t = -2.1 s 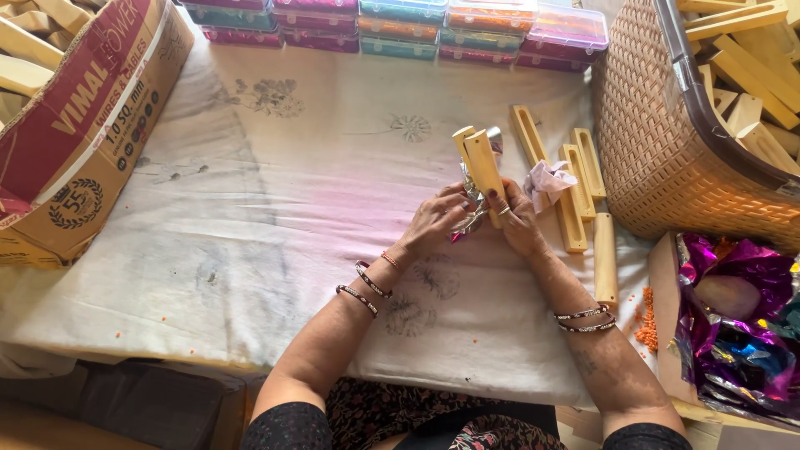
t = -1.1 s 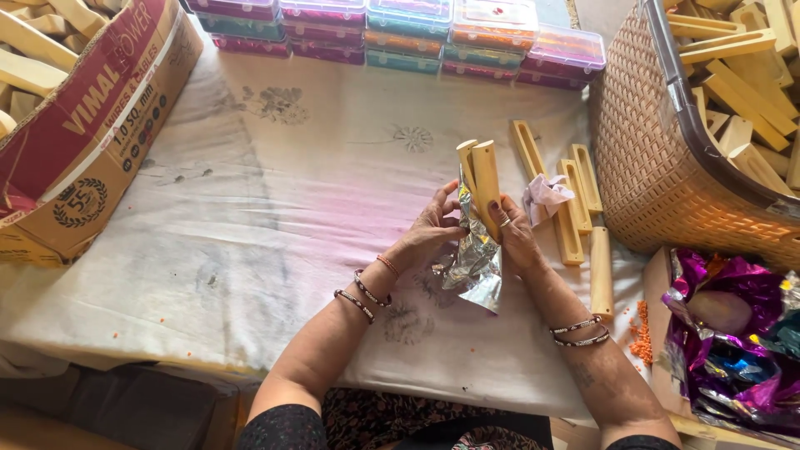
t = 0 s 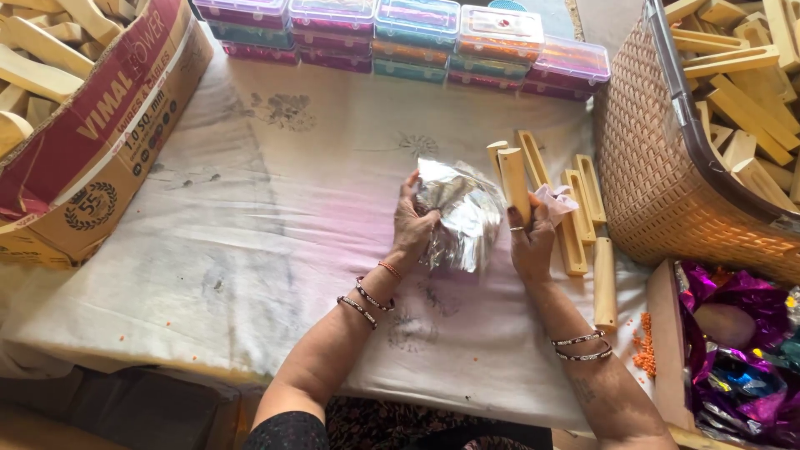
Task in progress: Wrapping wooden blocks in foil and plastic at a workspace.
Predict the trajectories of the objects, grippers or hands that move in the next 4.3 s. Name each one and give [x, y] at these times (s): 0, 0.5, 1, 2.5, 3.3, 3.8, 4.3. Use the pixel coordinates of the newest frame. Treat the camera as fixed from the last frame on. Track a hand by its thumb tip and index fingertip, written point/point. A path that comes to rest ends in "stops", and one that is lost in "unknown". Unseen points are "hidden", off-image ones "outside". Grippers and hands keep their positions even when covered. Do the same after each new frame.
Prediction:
pair of wooden handle blocks: [514, 185] [472, 207] [479, 206] [481, 204] [544, 191] [513, 236] [459, 212]
magenta and silver foil sheet: [458, 215] [441, 201] [439, 195] [471, 226] [461, 205] [451, 215] [466, 200]
left hand: [443, 215]/[423, 171] [411, 201]/[384, 157] [457, 230]/[453, 207] [463, 254]/[473, 242] [463, 250]/[452, 205] [463, 254]/[450, 196] [432, 216]/[437, 183]
right hand: [511, 209]/[518, 195] [492, 229]/[497, 209] [489, 226]/[506, 207] [495, 227]/[505, 204] [521, 210]/[536, 200] [495, 229]/[500, 213] [489, 238]/[482, 206]

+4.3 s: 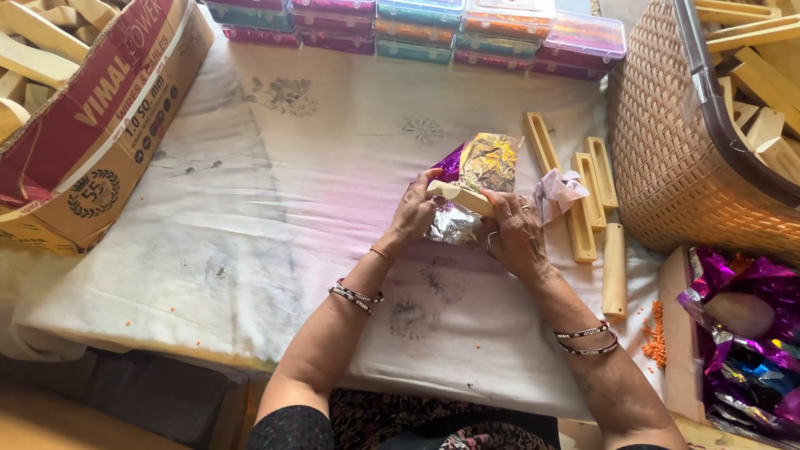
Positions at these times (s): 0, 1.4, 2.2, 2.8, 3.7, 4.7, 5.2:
pair of wooden handle blocks: [462, 198] [467, 196] [462, 211] [466, 210] [473, 219] [470, 213] [466, 216]
left hand: [435, 202]/[441, 168] [461, 233]/[437, 162] [440, 244]/[460, 209] [442, 211]/[441, 200] [460, 212]/[458, 201] [446, 222]/[466, 200] [450, 210]/[451, 203]
right hand: [493, 224]/[486, 191] [491, 212]/[494, 192] [481, 220]/[481, 201] [466, 234]/[480, 201] [497, 209]/[493, 199] [476, 226]/[481, 203] [482, 214]/[484, 205]

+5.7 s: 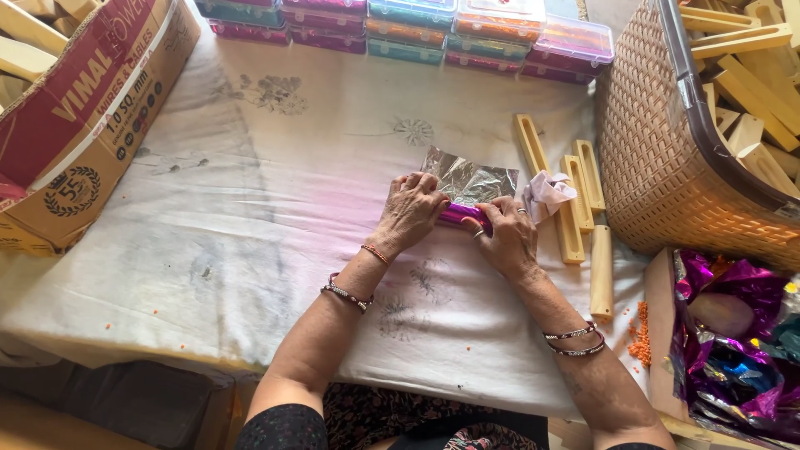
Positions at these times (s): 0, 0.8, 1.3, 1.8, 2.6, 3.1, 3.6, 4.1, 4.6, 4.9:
magenta and silver foil sheet: [469, 189] [471, 193] [466, 199] [465, 212] [462, 209] [462, 210] [460, 209] [463, 207] [465, 209] [463, 201]
left hand: [448, 205]/[443, 202] [440, 219]/[445, 194] [442, 214]/[445, 201] [442, 210]/[437, 209] [443, 222]/[444, 199] [443, 214]/[442, 199] [437, 217]/[440, 186] [439, 217]/[439, 190] [437, 214]/[439, 190] [444, 205]/[433, 169]
right hand: [467, 221]/[480, 206] [467, 230]/[486, 202] [476, 224]/[486, 205] [478, 220]/[482, 212] [472, 231]/[488, 202] [481, 222]/[488, 205] [480, 216]/[486, 202] [480, 225]/[489, 200] [482, 231]/[490, 195] [487, 218]/[494, 195]

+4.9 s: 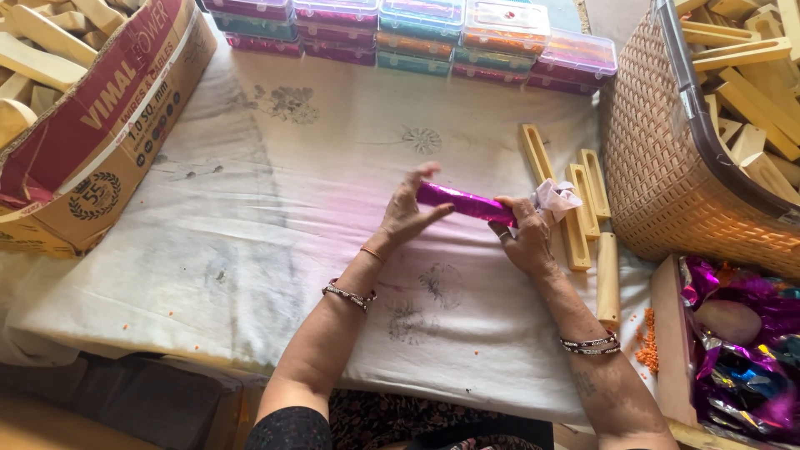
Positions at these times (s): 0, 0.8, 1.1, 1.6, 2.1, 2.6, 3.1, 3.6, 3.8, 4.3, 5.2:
pair of wooden handle blocks: [468, 204] [460, 202] [450, 201] [454, 202] [476, 185] [476, 182] [547, 112] [554, 120] [556, 124] [560, 133] [560, 133]
magenta and silver foil sheet: [468, 204] [460, 202] [450, 201] [454, 202] [476, 185] [476, 182] [547, 112] [554, 120] [556, 124] [560, 131] [560, 131]
slotted wooden block: [536, 153] [536, 153] [536, 153] [536, 153] [536, 153] [536, 153] [536, 153] [536, 153] [536, 153] [531, 161] [488, 185]
left hand: [449, 208]/[438, 172] [449, 208]/[453, 188] [444, 197]/[446, 196] [435, 187]/[433, 182] [433, 191]/[425, 173] [463, 245]/[464, 225] [463, 242]/[461, 222] [464, 243]/[461, 220] [464, 243]/[461, 219] [461, 237]/[461, 222] [460, 236]/[463, 219]
right hand: [491, 221]/[498, 199] [485, 224]/[487, 204] [472, 234]/[479, 204] [483, 226]/[486, 199] [497, 216]/[510, 191] [498, 213]/[512, 188] [554, 137]/[566, 131] [554, 144]/[570, 139] [561, 156]/[568, 150] [526, 200]/[533, 188] [479, 223]/[487, 208]

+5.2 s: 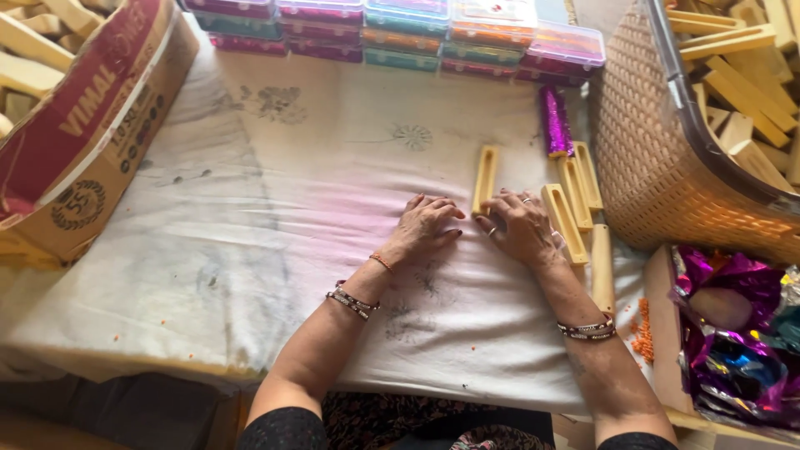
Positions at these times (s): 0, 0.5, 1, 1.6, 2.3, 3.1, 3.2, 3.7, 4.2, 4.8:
pale pink cloth: [543, 192] [543, 192] [543, 192] [543, 192] [513, 206] [480, 233] [478, 239] [521, 204] [527, 232] [596, 171]
slotted wooden block: [485, 180] [456, 191] [456, 191] [456, 191] [458, 194] [448, 188] [447, 188] [460, 202] [454, 194] [456, 192]
left hand: [458, 232]/[461, 215] [457, 237]/[460, 209] [456, 239]/[463, 224] [454, 239]/[459, 225] [459, 237]/[463, 193] [427, 206]/[425, 197] [428, 204]/[425, 189] [437, 211]/[441, 191] [431, 204]/[434, 185] [431, 206]/[435, 190]
right hand: [477, 219]/[484, 203] [419, 263]/[429, 233] outside [297, 360]/[277, 278] [529, 201]/[541, 197] [480, 225]/[489, 200] [472, 239]/[479, 212] [541, 194]/[543, 187] [525, 244]/[535, 209] [606, 169]/[612, 171]

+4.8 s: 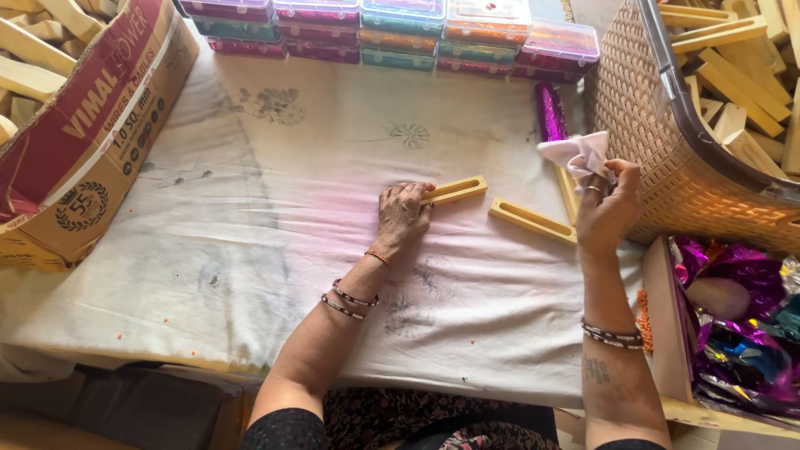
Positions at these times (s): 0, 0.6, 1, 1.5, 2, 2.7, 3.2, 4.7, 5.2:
pale pink cloth: [579, 156] [533, 175] [533, 175] [533, 175] [510, 184] [534, 186] [512, 188] [481, 192] [522, 182]
slotted wooden block: [452, 190] [450, 189] [465, 203] hidden hidden [463, 184] [416, 169] stops
slotted wooden block: [534, 221] [534, 213] [519, 194] [475, 219] [478, 222] [478, 218] [475, 215] [492, 209] [484, 211]
left hand: [429, 204]/[432, 188] [431, 206]/[414, 180] [443, 214]/[435, 194] [457, 231]/[457, 205] [466, 234]/[465, 206] [435, 204]/[424, 189] [455, 231]/[447, 207] [462, 218]/[453, 214] [460, 228]/[450, 217]
right hand: [598, 163]/[604, 164] [497, 222]/[512, 191] [501, 200]/[524, 180] [478, 216]/[483, 197] [495, 207]/[496, 204] [552, 195]/[550, 183] [516, 208]/[516, 198] [478, 209]/[475, 194] [524, 193]/[523, 181]

